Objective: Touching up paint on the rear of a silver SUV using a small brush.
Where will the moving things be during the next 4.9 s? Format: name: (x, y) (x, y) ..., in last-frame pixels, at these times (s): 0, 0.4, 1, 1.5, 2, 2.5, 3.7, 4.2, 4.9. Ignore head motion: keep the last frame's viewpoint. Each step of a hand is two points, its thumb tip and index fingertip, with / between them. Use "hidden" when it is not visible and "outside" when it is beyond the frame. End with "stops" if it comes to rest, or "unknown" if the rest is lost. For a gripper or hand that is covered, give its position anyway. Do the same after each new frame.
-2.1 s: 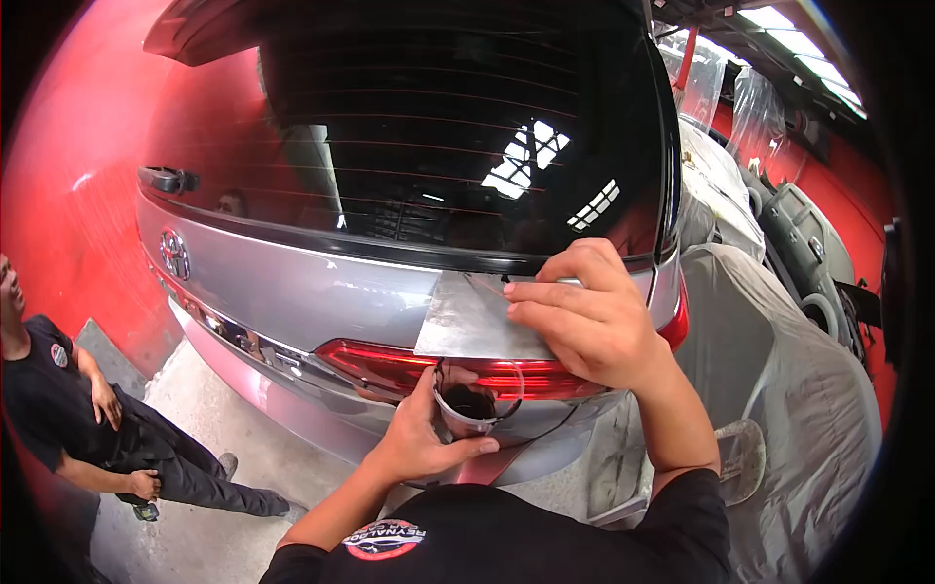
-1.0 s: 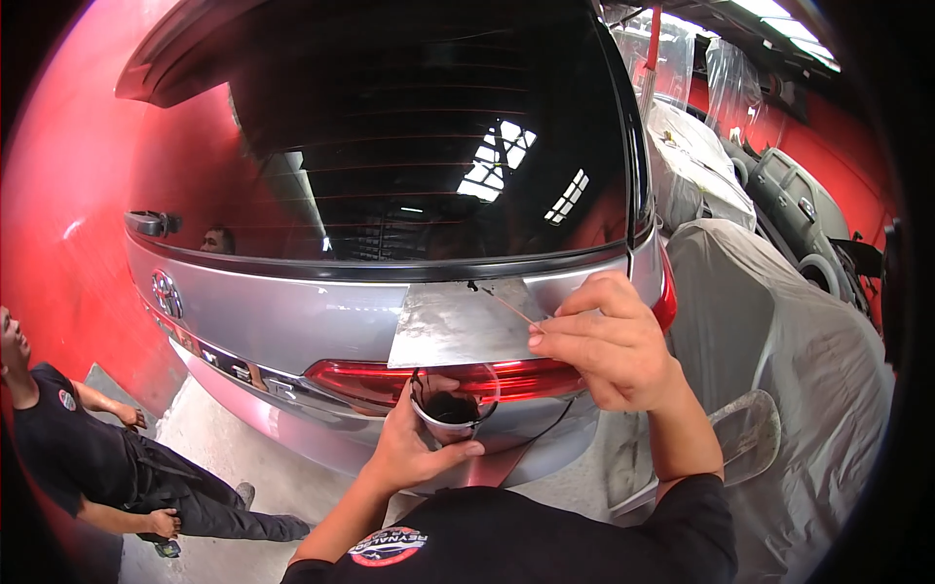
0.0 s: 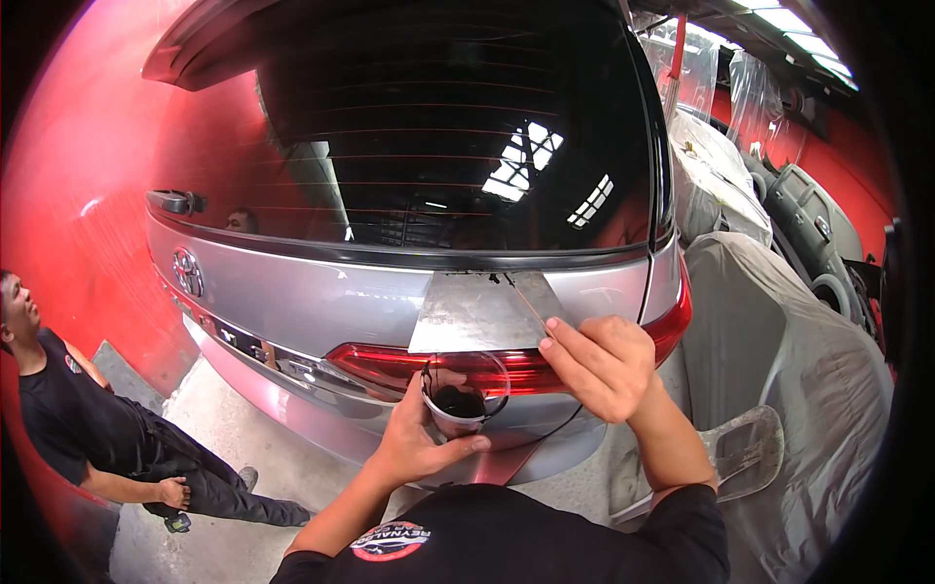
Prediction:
clear plastic cup of black paint: (462, 394) (447, 399) (414, 395) (396, 387) stops
thin wooden touch-up brush: (529, 304) (510, 312) (490, 315) (450, 311) (434, 312) (438, 308) (453, 301) stops
left hand: (487, 449)/(456, 379) (476, 449)/(445, 380) (447, 450)/(420, 381) (430, 443)/(403, 378) (426, 439)/(401, 376) stops
right hand: (560, 365)/(554, 341) (544, 375)/(533, 349) (510, 372)/(497, 348) (481, 366)/(470, 345) (471, 366)/(458, 346) (479, 371)/(464, 343) (485, 361)/(474, 337) stops

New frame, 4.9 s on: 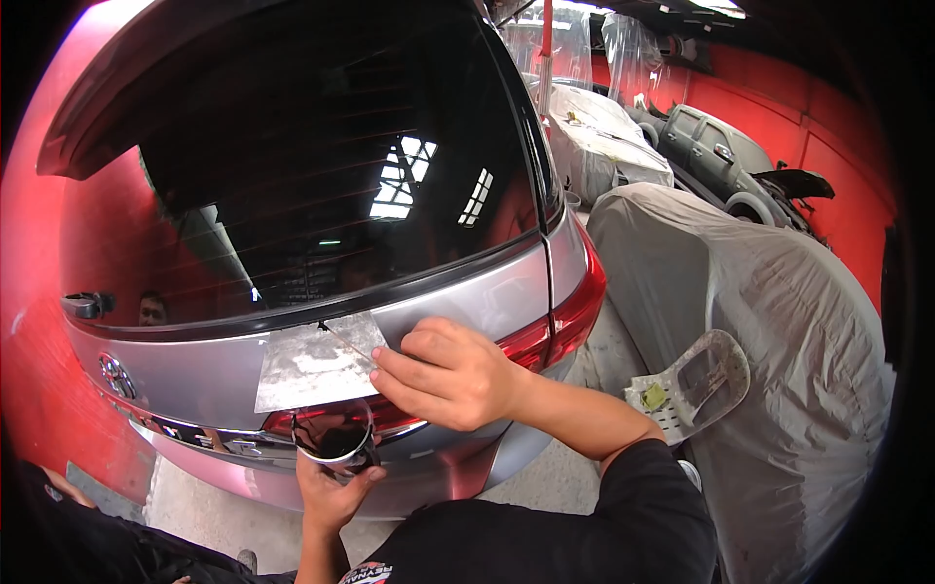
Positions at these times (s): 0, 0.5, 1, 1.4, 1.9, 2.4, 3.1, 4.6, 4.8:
clear plastic cup of black paint: (335, 437) (336, 438) (343, 436) (369, 429) (395, 467) (375, 452) (378, 423) stops
thin wooden touch-up brush: (352, 346) (348, 353) (366, 349) (386, 395) (377, 473) (373, 468) (385, 418) (365, 315) (364, 315)
left hand: (386, 472)/(337, 420) (386, 473)/(336, 420) (388, 473)/(342, 420) (408, 473)/(354, 417) (414, 492)/(358, 437) (411, 487)/(353, 435) (413, 452)/(361, 412) stops
right hand: (403, 389)/(384, 371) (392, 415)/(383, 381) (436, 400)/(395, 381) (460, 413)/(422, 401) (443, 471)/(387, 477) (433, 478)/(390, 477) (432, 420)/(409, 416) (401, 320)/(388, 306) (403, 318)/(390, 304)

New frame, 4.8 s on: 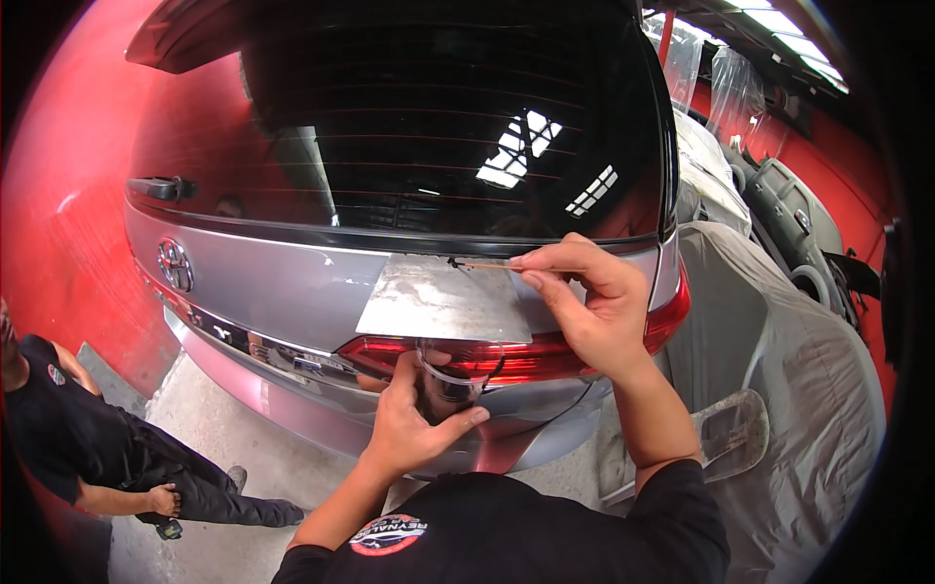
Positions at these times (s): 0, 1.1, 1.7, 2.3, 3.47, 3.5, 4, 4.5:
thin wooden touch-up brush: (494, 266) (504, 274) (511, 274) (517, 275) (490, 274) (489, 274) (501, 274) (491, 279)
right hand: (529, 279)/(524, 262) (538, 294)/(534, 283) (543, 297)/(540, 287) (551, 301)/(547, 291) (526, 300)/(517, 289) (526, 302)/(517, 289) (533, 302)/(526, 287) (524, 308)/(516, 298)

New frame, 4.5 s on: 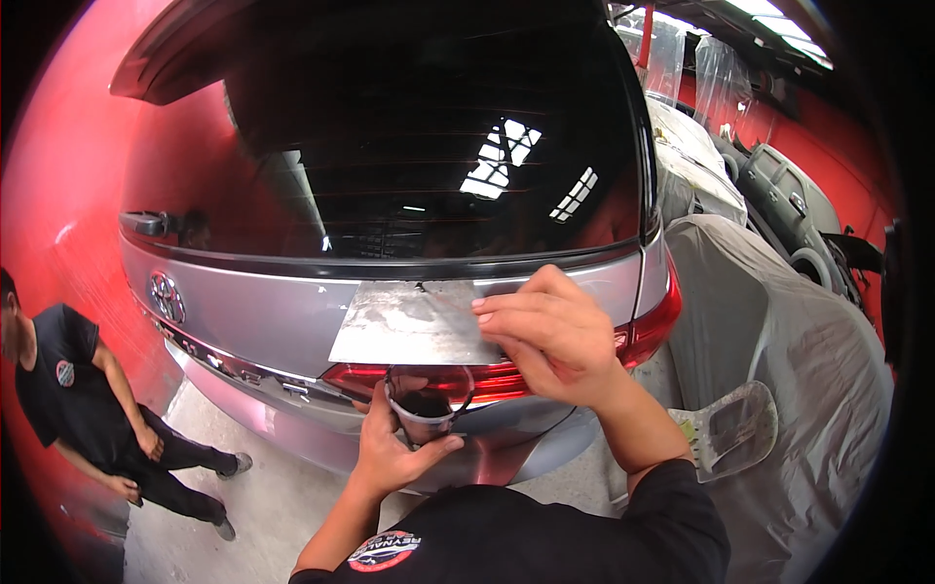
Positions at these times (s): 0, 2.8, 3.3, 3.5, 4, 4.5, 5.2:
clear plastic cup of black paint: (427, 401) (441, 364) (440, 405) (437, 406) (466, 366) (434, 405) (438, 403)
thin wooden touch-up brush: (460, 299) hidden (499, 280) (495, 279) (487, 274) (478, 270) (463, 291)
left hand: (461, 444)/(418, 384) (497, 405)/(451, 344) (465, 450)/(425, 385) (479, 440)/(439, 380) (493, 411)/(445, 349) (466, 439)/(418, 379) (466, 444)/(422, 381)

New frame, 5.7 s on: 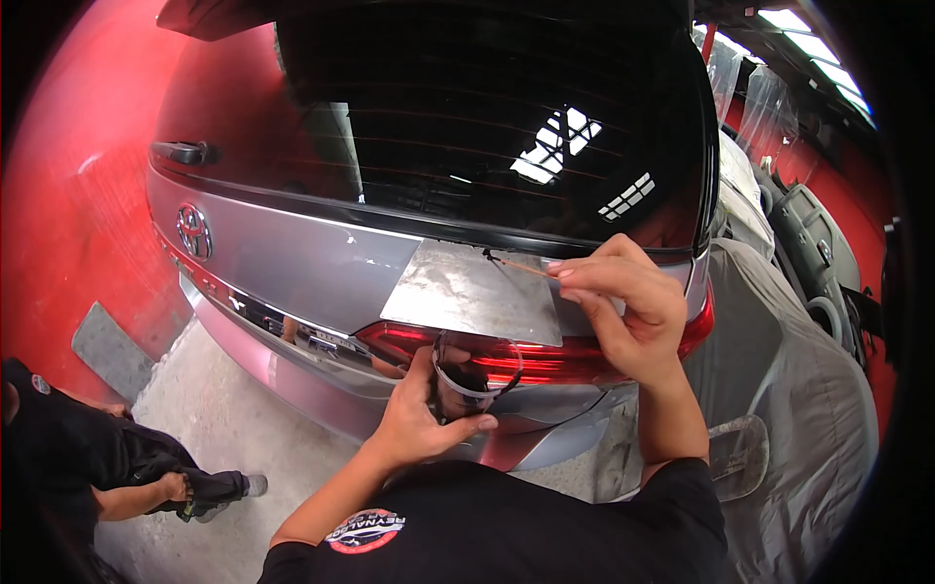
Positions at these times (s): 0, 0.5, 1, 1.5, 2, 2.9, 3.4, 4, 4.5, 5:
thin wooden touch-up brush: (529, 270) (520, 271) (516, 269) (510, 269) (525, 269) (517, 270) (523, 270) (519, 274) (525, 275) (509, 270)
right hand: (570, 290)/(562, 278) (565, 300)/(556, 285) (554, 304)/(546, 285) (555, 302)/(541, 286) (566, 309)/(559, 289) (559, 310)/(551, 289) (559, 309)/(554, 291) (564, 319)/(553, 298) (565, 316)/(556, 294) (553, 314)/(539, 292)

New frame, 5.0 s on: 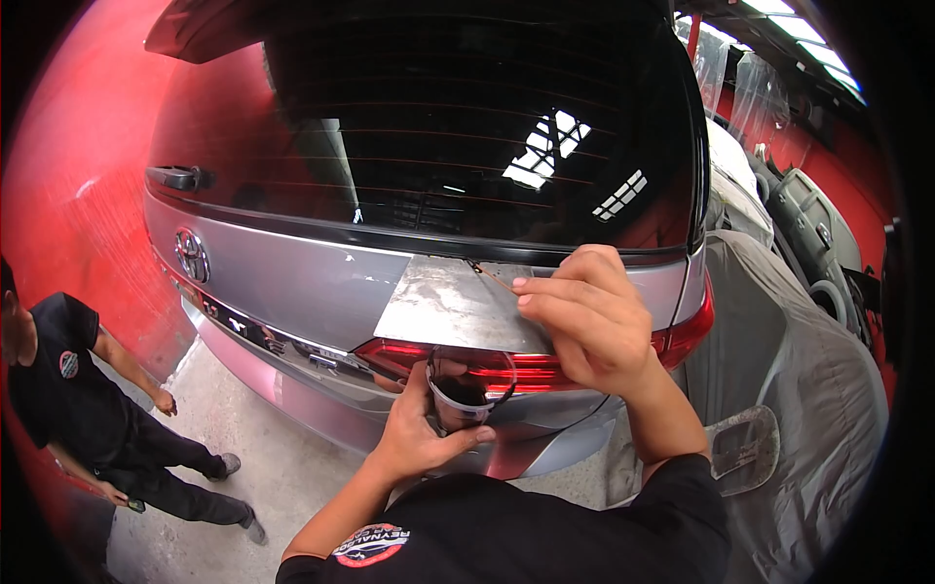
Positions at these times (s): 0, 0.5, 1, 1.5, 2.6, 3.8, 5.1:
clear plastic cup of black paint: (466, 391) (464, 391) (474, 384) (428, 497) outside outside (462, 445)
thin wooden touch-up brush: (498, 280) (503, 281) (561, 338) (477, 503) hidden outside (501, 466)
left hand: (492, 438)/(455, 370) (490, 438)/(454, 369) (493, 436)/(453, 370) (469, 517)/(407, 491) outside outside/(390, 578) (470, 483)/(448, 417)
right hand: (545, 321)/(529, 301) (550, 320)/(538, 303) (604, 378)/(614, 370) (542, 475)/(534, 482) unknown

